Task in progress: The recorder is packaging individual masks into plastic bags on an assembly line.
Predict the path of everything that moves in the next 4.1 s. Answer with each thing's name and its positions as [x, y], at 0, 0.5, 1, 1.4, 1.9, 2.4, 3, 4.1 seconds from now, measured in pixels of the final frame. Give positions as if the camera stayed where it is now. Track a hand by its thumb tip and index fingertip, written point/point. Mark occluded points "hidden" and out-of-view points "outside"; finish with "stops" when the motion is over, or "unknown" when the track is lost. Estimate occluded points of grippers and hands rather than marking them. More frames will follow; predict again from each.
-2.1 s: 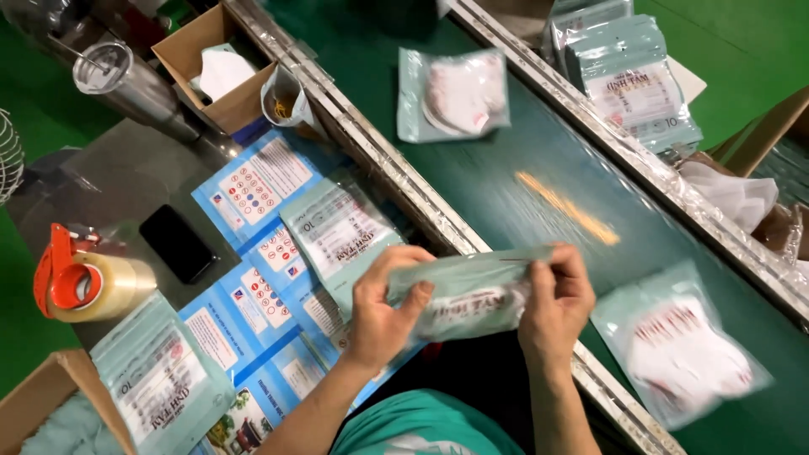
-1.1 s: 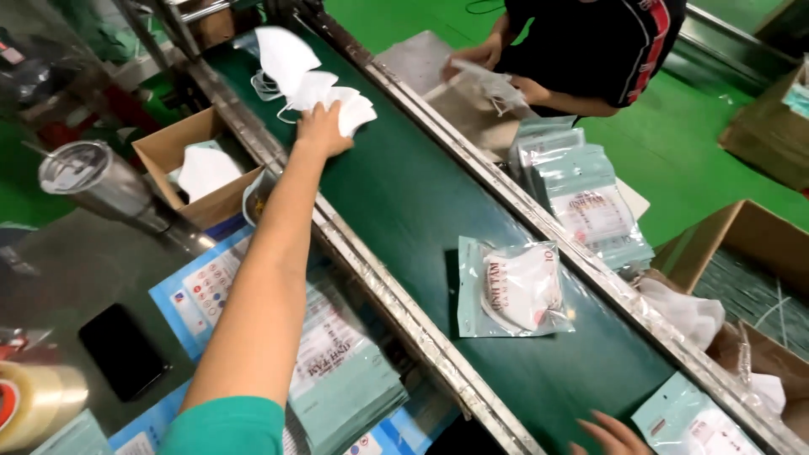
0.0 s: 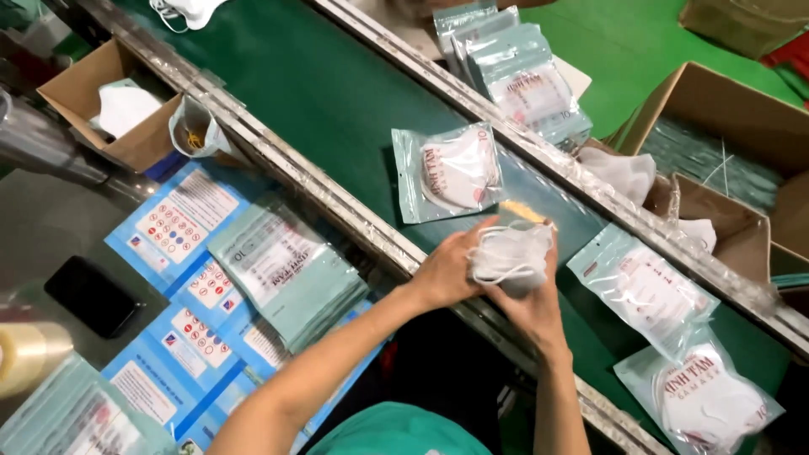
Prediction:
stack of white masks: [512, 257] [497, 265] [343, 284] [313, 310] [297, 321] [341, 306] hidden hidden
green printed plastic mask bag: [284, 268] [284, 268] [269, 266] [273, 269] [309, 225] [338, 238] [266, 333] outside
left hand: [493, 292]/[495, 221] [457, 284]/[440, 226] [311, 302]/[314, 283] [288, 300]/[293, 288] [261, 309]/[230, 292] [356, 297]/[350, 277] [281, 395]/[277, 382] outside
right hand: [488, 289]/[544, 232] [524, 273]/[526, 251] [390, 262]/[387, 256] [344, 285]/[346, 282] [339, 273]/[347, 255] [399, 290]/[416, 274] [335, 350]/[339, 327] [242, 431]/[236, 402]

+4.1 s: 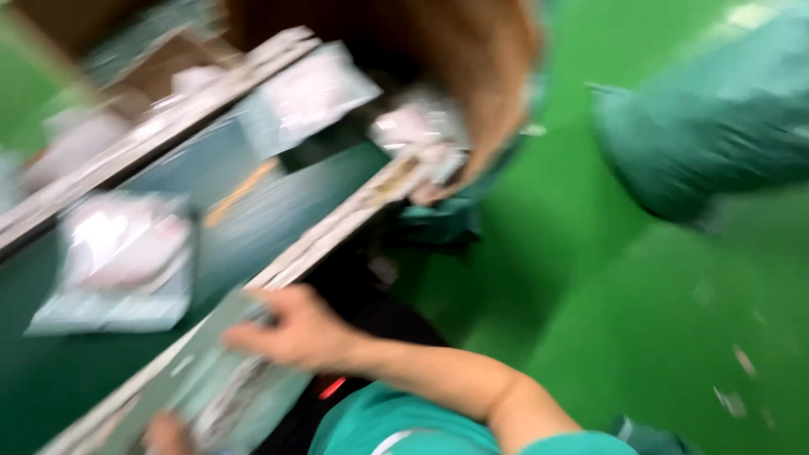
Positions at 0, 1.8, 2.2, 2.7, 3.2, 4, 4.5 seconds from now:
green printed plastic mask bag: [221, 379] [534, 128] stops
stack of white masks: hidden outside [361, 85] [370, 59] [399, 111] [397, 104] [322, 216]
green printed plastic mask bag: [214, 195] [214, 195] [214, 195] [214, 195] [214, 195] [251, 214] [222, 202]
left hand: [235, 436]/[227, 418] outside [325, 88]/[291, 41] [345, 82]/[348, 45] [394, 145]/[350, 57] [296, 225]/[291, 217] [300, 220]/[290, 210]
right hand: [239, 332]/[229, 313] [466, 184]/[472, 155] [403, 84]/[439, 54] [433, 66]/[459, 4] [405, 134]/[416, 53] [417, 118]/[416, 95] [331, 202]/[329, 195]

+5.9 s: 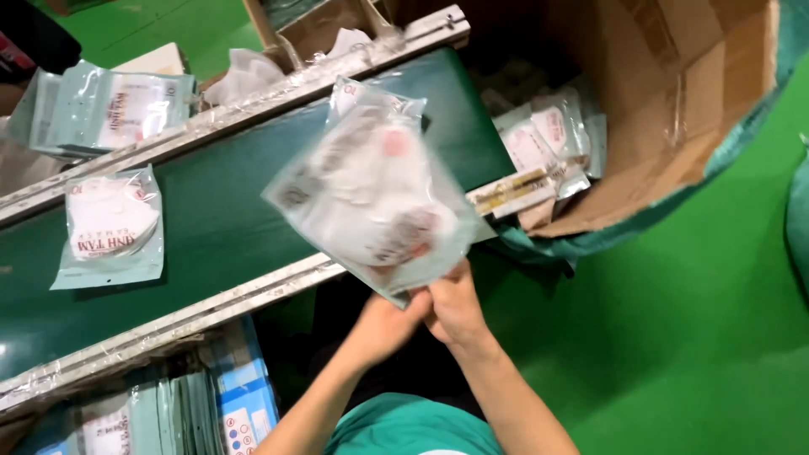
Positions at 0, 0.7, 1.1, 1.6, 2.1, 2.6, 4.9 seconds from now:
green printed plastic mask bag: [377, 202] [400, 112] [383, 2] outside hidden hidden hidden
left hand: [423, 302]/[425, 289] [309, 176]/[318, 166] [294, 105]/[304, 103] [519, 64]/[522, 59] outside outside outside
right hand: [420, 265]/[420, 260] [452, 150]/[462, 144] [432, 64]/[436, 67] [619, 113]/[658, 90] outside outside outside

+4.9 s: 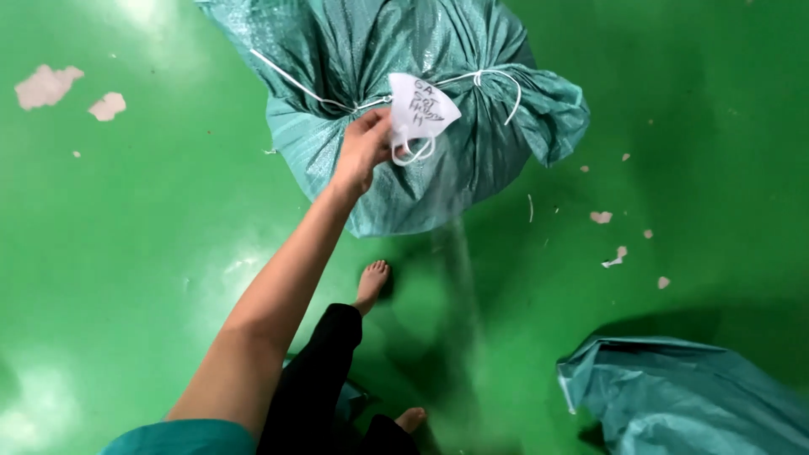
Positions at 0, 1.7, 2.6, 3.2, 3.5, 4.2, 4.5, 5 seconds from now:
left hand: [395, 114]/[400, 113] [394, 376]/[405, 363] outside/[575, 452] outside outside outside outside outside
right hand: [465, 437]/[464, 438] [369, 440]/[372, 443] outside outside outside outside outside outside

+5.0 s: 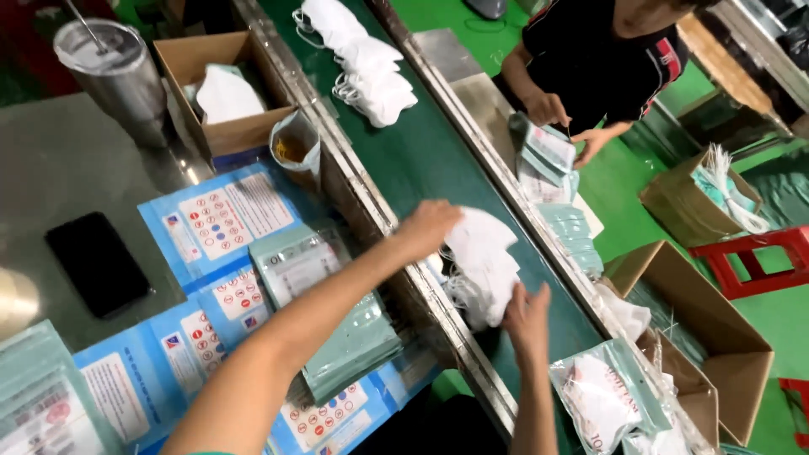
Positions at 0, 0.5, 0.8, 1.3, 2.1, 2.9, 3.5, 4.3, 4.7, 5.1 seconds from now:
stack of white masks: [480, 263] [499, 268] [475, 270] [571, 262] [580, 329] [376, 328] [391, 373] [462, 370] hidden hidden
green printed plastic mask bag: [316, 291] [316, 291] [316, 291] [316, 291] [316, 291] [302, 283] [341, 298] [429, 315] [455, 418] outside
left hand: [448, 226]/[461, 211] [474, 259]/[483, 242] [445, 257]/[453, 248] [490, 263]/[503, 250] [508, 325]/[527, 278] [337, 310]/[340, 299] [382, 351]/[376, 350] outside/[442, 444] [430, 430]/[428, 419] [436, 421]/[430, 425]
right hand: [514, 285]/[544, 282] [550, 276]/[525, 262] [475, 287]/[485, 279] [553, 294]/[552, 265] [512, 345]/[580, 290] [395, 302]/[389, 294] [401, 324]/[410, 306] [460, 365]/[453, 359] [478, 435]/[502, 411] [534, 413]/[530, 414]

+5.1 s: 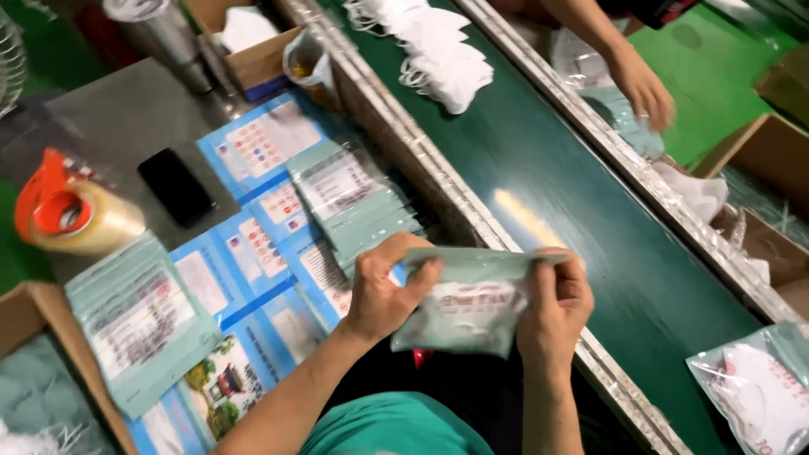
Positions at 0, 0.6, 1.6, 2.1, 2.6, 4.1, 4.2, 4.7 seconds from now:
green printed plastic mask bag: [465, 301] [606, 274] [673, 297] stops
stack of white masks: [449, 73] [449, 73] [563, 144] [561, 203] [538, 196] [401, 213] [408, 204] [441, 189]
green printed plastic mask bag: [348, 200] [348, 200] [348, 200] [348, 200] [348, 200] [351, 169] [395, 142] [408, 162]
left hand: [430, 256]/[426, 263] [504, 175]/[505, 144] [525, 167]/[536, 132] [543, 237]/[543, 151] [514, 220]/[515, 153] [380, 216]/[375, 210] [377, 202]/[357, 183] [442, 218]/[439, 209]
right hand: [543, 261]/[539, 262] [613, 282]/[623, 277] [593, 195]/[645, 152] [555, 226]/[624, 174] [544, 221]/[560, 193] [407, 201]/[415, 182] [424, 194]/[433, 175] [472, 231]/[465, 227]

